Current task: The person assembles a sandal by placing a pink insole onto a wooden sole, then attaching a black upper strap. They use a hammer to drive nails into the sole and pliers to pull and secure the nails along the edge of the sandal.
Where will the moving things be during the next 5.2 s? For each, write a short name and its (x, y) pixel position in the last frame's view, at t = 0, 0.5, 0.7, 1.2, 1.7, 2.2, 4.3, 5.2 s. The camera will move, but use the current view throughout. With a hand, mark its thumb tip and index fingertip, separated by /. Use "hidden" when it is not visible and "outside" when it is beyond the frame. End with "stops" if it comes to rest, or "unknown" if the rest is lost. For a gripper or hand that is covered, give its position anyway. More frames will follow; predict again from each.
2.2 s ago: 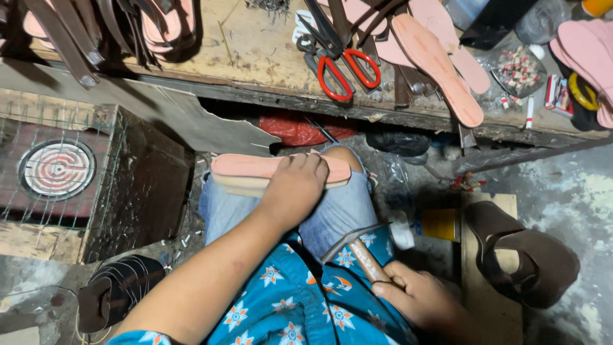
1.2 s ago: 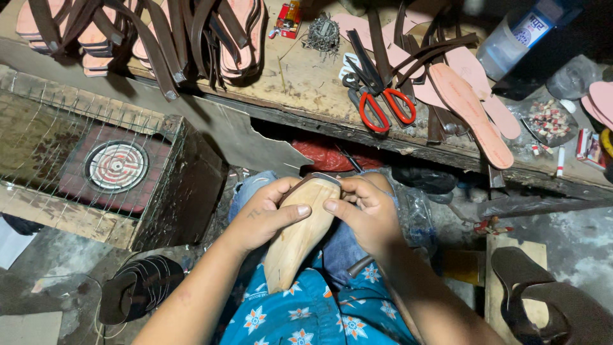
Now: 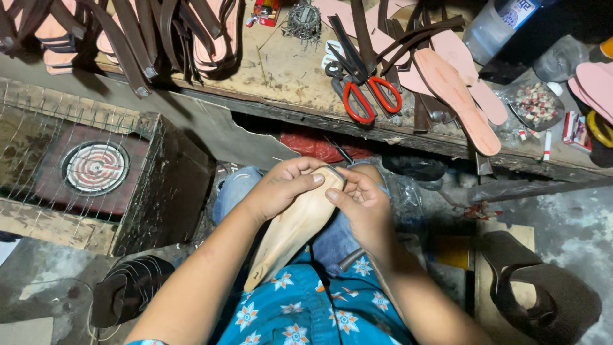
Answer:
wooden shoe last with pink insole: (295, 226) (324, 200) (306, 195) (115, 215) (13, 290) (59, 192) (57, 178) hidden
left hand: (321, 178)/(331, 170) (260, 244)/(274, 219) (230, 231)/(245, 209) (44, 291)/(67, 260) outside (33, 231)/(37, 228) (33, 212)/(34, 204) unknown
right hand: (332, 194)/(334, 171) (379, 174)/(384, 160) (371, 171)/(371, 164) (349, 209)/(348, 198) (360, 230)/(362, 221) (351, 224)/(353, 216) (355, 237)/(355, 232) (366, 250)/(369, 243)

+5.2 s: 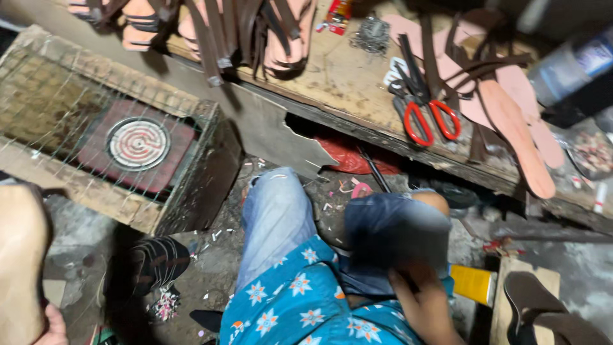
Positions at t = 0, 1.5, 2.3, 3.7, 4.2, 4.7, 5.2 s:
wooden shoe last with pink insole: hidden (352, 225) (332, 219) stops
black shoe upper with brown trim: (567, 331) outside (485, 248) (92, 178) (88, 161) (79, 157) (82, 136)
right hand: (394, 277)/(396, 270) outside (387, 280)/(385, 260) (379, 259)/(382, 253) (374, 254)/(376, 249) (373, 254)/(377, 250) (376, 256)/(379, 253)

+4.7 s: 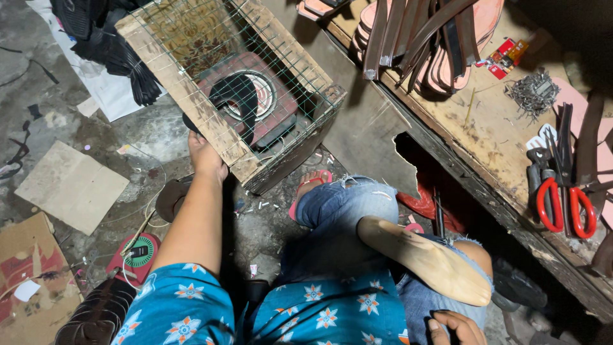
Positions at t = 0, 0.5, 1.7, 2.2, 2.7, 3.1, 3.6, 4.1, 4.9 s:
wooden shoe last with pink insole: (424, 260) (424, 260) (424, 260) (424, 260) (424, 260) (421, 261) (420, 265) (423, 274) (446, 287)
black shoe upper with brown trim: (232, 101) (235, 83) (134, 140) (466, 299) (464, 283) (444, 276) (440, 278) (445, 285) (458, 298)
left hand: (221, 115)/(200, 104) (205, 99)/(212, 94) (98, 178)/(120, 152) (393, 295)/(401, 240) (400, 263)/(402, 222) (382, 224)/(367, 205) (380, 231)/(361, 211) (374, 238)/(366, 221) (407, 248)/(405, 250)
right hand: (430, 313)/(436, 311) (432, 315)/(436, 314) (450, 334)/(449, 321) (556, 344)/(517, 300) (536, 324)/(528, 313) (509, 304)/(505, 299) (495, 308)/(496, 310) (504, 317)/(504, 316) (512, 330)/(514, 335)

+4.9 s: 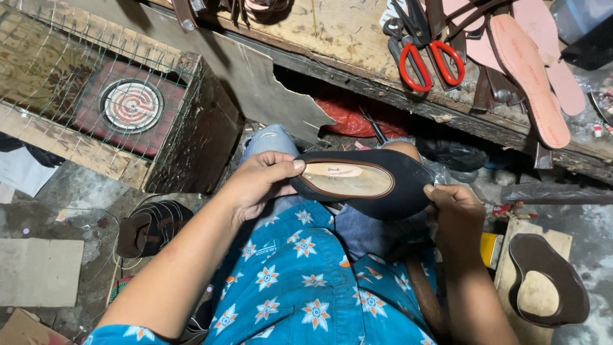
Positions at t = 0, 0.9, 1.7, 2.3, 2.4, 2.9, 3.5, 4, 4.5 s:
wooden shoe last with pink insole: (354, 180) (354, 178) (352, 181) (378, 226) (371, 229) (360, 226) (335, 181) (276, 136) (276, 142)
black shoe upper with brown trim: (369, 184) (368, 183) (369, 183) (392, 187) (384, 187) (364, 181) (328, 144) (274, 136) (268, 136)
left hand: (298, 163)/(302, 166) (300, 152)/(295, 160) (295, 164)/(290, 156) (361, 209)/(373, 182) (375, 178)/(379, 151) (386, 134)/(378, 123) (322, 77)/(327, 76) (230, 84)/(241, 90) (217, 96)/(225, 93)
right hand: (429, 189)/(433, 192) (429, 191)/(431, 193) (430, 191)/(432, 193) (440, 114)/(440, 112) (423, 108)/(423, 105) (388, 101)/(386, 87) (380, 92)/(380, 66) (357, 182)/(345, 166) (343, 184)/(340, 161)

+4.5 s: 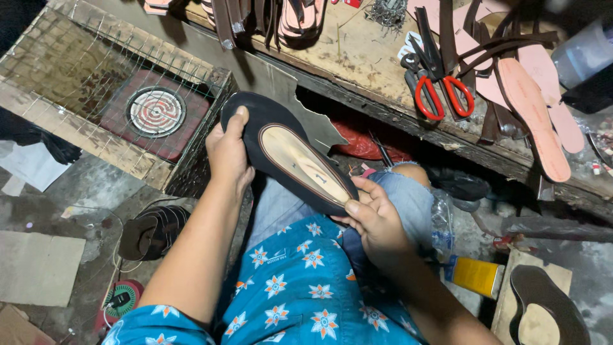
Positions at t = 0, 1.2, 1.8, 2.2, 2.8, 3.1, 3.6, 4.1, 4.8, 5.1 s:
wooden shoe last with pink insole: (292, 158) (331, 173) (326, 193) (327, 188) (280, 158) (256, 145) (266, 141) (278, 138) (292, 139) (280, 143)
hammer with wooden handle: hidden hidden hidden hidden hidden hidden (397, 154) (377, 83) stops
black shoe upper with brown trim: (285, 151) (321, 157) (324, 177) (323, 170) (284, 143) (257, 130) (267, 125) (281, 122) (283, 125) (283, 128)
left hand: (241, 111)/(249, 109) (364, 219)/(353, 180) (338, 205)/(333, 179) (337, 207)/(329, 157) (279, 145)/(279, 124) (247, 119)/(245, 101) (260, 112)/(260, 94) (277, 120)/(277, 106) (304, 144)/(308, 124) (280, 133)/(286, 119)
right hand: (354, 203)/(352, 181) (364, 178)/(381, 141) (354, 185)/(345, 167) (348, 165)/(353, 161) (400, 147)/(404, 146) (410, 283)/(420, 267) (389, 173)/(401, 160) (359, 67)/(382, 60) (295, 107)/(294, 101) (353, 97)/(354, 85)

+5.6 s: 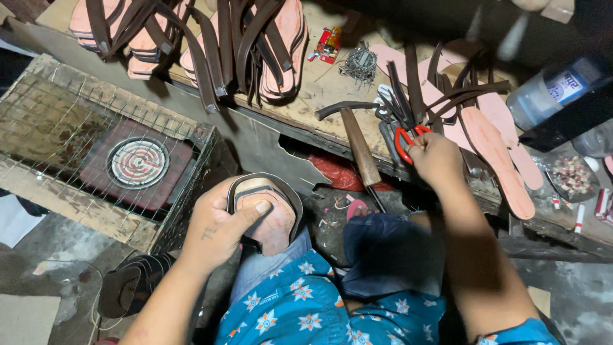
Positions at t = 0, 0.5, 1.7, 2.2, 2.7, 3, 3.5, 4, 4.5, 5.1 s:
wooden shoe last with pink insole: (266, 217) (262, 215) (283, 202) (304, 235) (311, 244) (310, 242) (300, 228) (304, 216) (281, 195) (284, 206)
black shoe upper with brown trim: (268, 203) (264, 201) (283, 190) (316, 240) (325, 251) (324, 249) (309, 238) (308, 202) (275, 177) (283, 184)
red-handled scissors: (409, 130) (461, 120) (456, 134) stops
metal lasting pliers: (387, 130) (387, 130) (442, 172) (384, 275) (396, 295) (395, 296) (370, 261) (329, 219) (289, 192) (290, 200)
left hand: (265, 206)/(267, 189) (257, 205)/(261, 187) (293, 205)/(286, 182) (353, 261)/(363, 233) (361, 294)/(379, 262) (361, 293)/(379, 261) (351, 256)/(358, 231) (313, 214)/(312, 185) (257, 182)/(270, 159) (263, 183)/(273, 165)
right hand: (408, 147)/(418, 147) (484, 125)/(474, 128) (423, 191)/(419, 184) (387, 315)/(365, 268) (404, 334)/(398, 291) (402, 332)/(398, 293) (369, 287)/(376, 262) (338, 243)/(347, 220) (287, 206)/(299, 191) (303, 232)/(312, 218)

